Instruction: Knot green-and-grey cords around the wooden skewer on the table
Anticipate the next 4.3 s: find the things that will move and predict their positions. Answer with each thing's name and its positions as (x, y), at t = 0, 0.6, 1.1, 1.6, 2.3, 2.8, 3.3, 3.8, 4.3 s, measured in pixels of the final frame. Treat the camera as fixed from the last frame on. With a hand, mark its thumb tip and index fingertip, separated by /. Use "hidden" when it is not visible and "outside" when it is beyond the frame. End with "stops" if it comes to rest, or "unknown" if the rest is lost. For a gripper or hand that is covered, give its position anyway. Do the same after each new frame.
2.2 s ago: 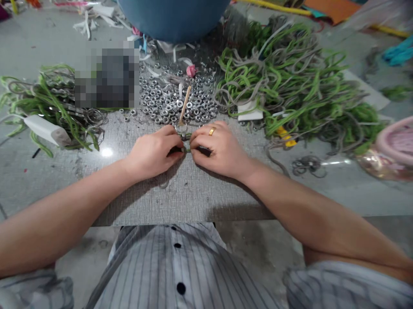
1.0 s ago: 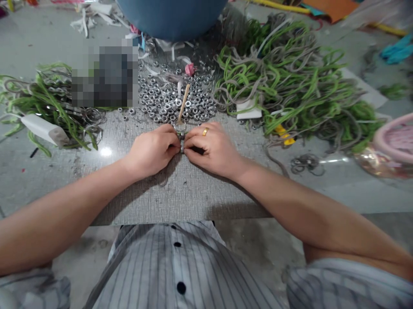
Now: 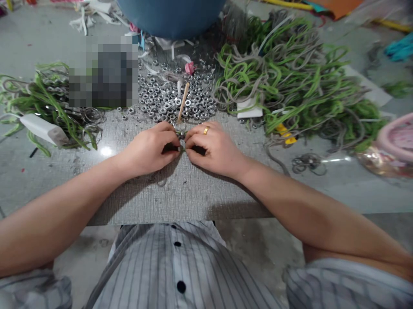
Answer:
left hand: (173, 151)/(177, 149) (172, 147)/(174, 151) (176, 153)/(178, 148) (178, 152)/(178, 147) (173, 147)/(179, 138) (163, 145)/(169, 148) (155, 142)/(161, 148) (172, 146)/(176, 142) (177, 148)/(178, 144)
right hand: (187, 149)/(188, 154) (181, 149)/(180, 153) (184, 150)/(183, 156) (211, 130)/(211, 137) (219, 125)/(212, 122) (198, 142)/(194, 147) (199, 142)/(196, 147) (209, 150)/(195, 153) (191, 166)/(194, 170)

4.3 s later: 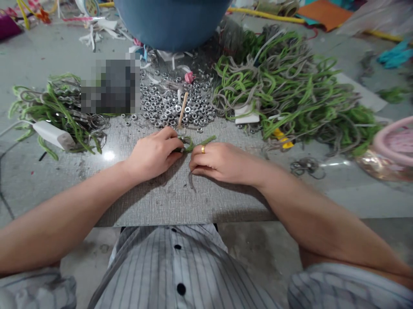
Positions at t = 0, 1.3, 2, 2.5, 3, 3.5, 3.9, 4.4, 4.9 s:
left hand: (178, 152)/(179, 149) (181, 154)/(183, 148) (181, 150)/(182, 148) (181, 152)/(182, 148) (181, 151)/(182, 148) (183, 153)/(184, 149) (177, 147)/(182, 143) (170, 141)/(177, 146) (172, 142)/(178, 147)
right hand: (191, 170)/(194, 173) (190, 151)/(183, 151) (188, 148)/(189, 153) (188, 150)/(186, 144) (188, 170)/(180, 129) (190, 182)/(185, 121) (193, 177)/(179, 132) (179, 173)/(162, 172) (175, 178)/(177, 181)

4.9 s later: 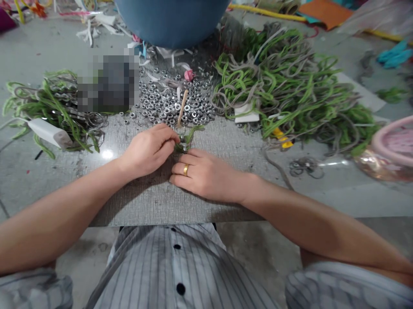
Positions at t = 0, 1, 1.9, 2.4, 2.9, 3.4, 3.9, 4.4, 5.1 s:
left hand: (170, 141)/(177, 146) (174, 148)/(175, 150) (184, 152)/(195, 135) (185, 146)/(187, 149) (182, 145)/(184, 149) (179, 142)/(181, 145) (176, 145)/(178, 149) (177, 148)/(177, 151) (174, 145)/(180, 146)
right hand: (174, 177)/(176, 180) (205, 129)/(203, 133) (200, 141)/(197, 139) (189, 143)/(197, 136) (187, 141)/(188, 147) (186, 145)/(190, 144) (182, 154)/(184, 151) (183, 152)/(184, 149) (183, 161)/(185, 162)

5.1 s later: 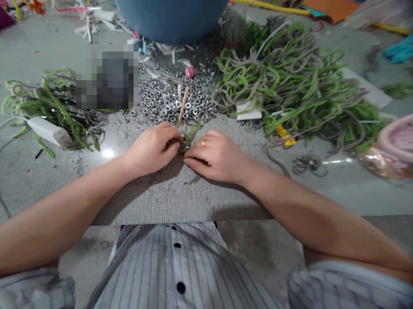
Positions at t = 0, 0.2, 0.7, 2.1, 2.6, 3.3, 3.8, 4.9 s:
left hand: (174, 143)/(181, 144) (165, 141)/(178, 144) (172, 143)/(173, 145) (182, 159)/(181, 128) (181, 162)/(170, 130) (174, 146)/(164, 141) (171, 137)/(171, 141) (167, 142)/(169, 141)
right hand: (184, 160)/(186, 160) (185, 171)/(190, 172) (186, 190)/(190, 189) (185, 152)/(184, 131) (181, 157)/(191, 127) (197, 138)/(192, 129) (188, 138)/(184, 140) (191, 140)/(189, 144)

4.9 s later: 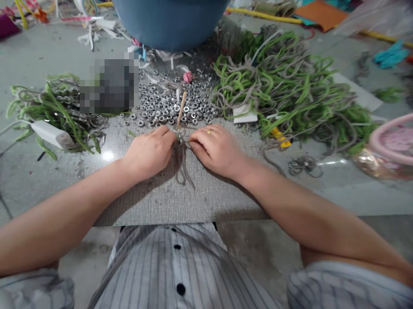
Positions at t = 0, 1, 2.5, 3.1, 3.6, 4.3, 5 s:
left hand: (167, 144)/(168, 143) (172, 148)/(166, 147) (171, 154)/(168, 154) (172, 155)/(168, 153) (166, 146)/(167, 142) (160, 149)/(171, 143) (179, 160)/(174, 160)
right hand: (190, 142)/(188, 146) (189, 150)/(190, 151) (189, 139)/(186, 141) (196, 132)/(201, 143) (189, 148)/(180, 144) (194, 150)/(181, 146) (185, 164)/(186, 163)

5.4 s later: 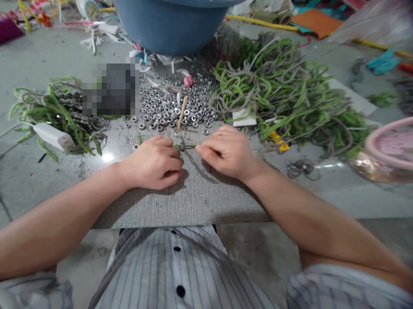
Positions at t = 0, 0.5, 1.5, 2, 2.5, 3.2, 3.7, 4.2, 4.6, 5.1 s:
left hand: (181, 172)/(168, 174) (172, 149)/(173, 151) (170, 153)/(175, 157) (173, 155)/(176, 159) (172, 153)/(176, 158) (181, 156)/(181, 152) (186, 155)/(183, 159) (156, 153)/(153, 151) (153, 148)/(150, 154) (171, 130)/(171, 137)
right hand: (196, 147)/(204, 159) (210, 129)/(203, 124) (184, 155)/(179, 148) (180, 158)/(177, 149) (205, 142)/(203, 140) (200, 143)/(198, 135) (195, 149)/(195, 138) (214, 140)/(205, 136) (210, 137)/(199, 134) (181, 162)/(180, 153)

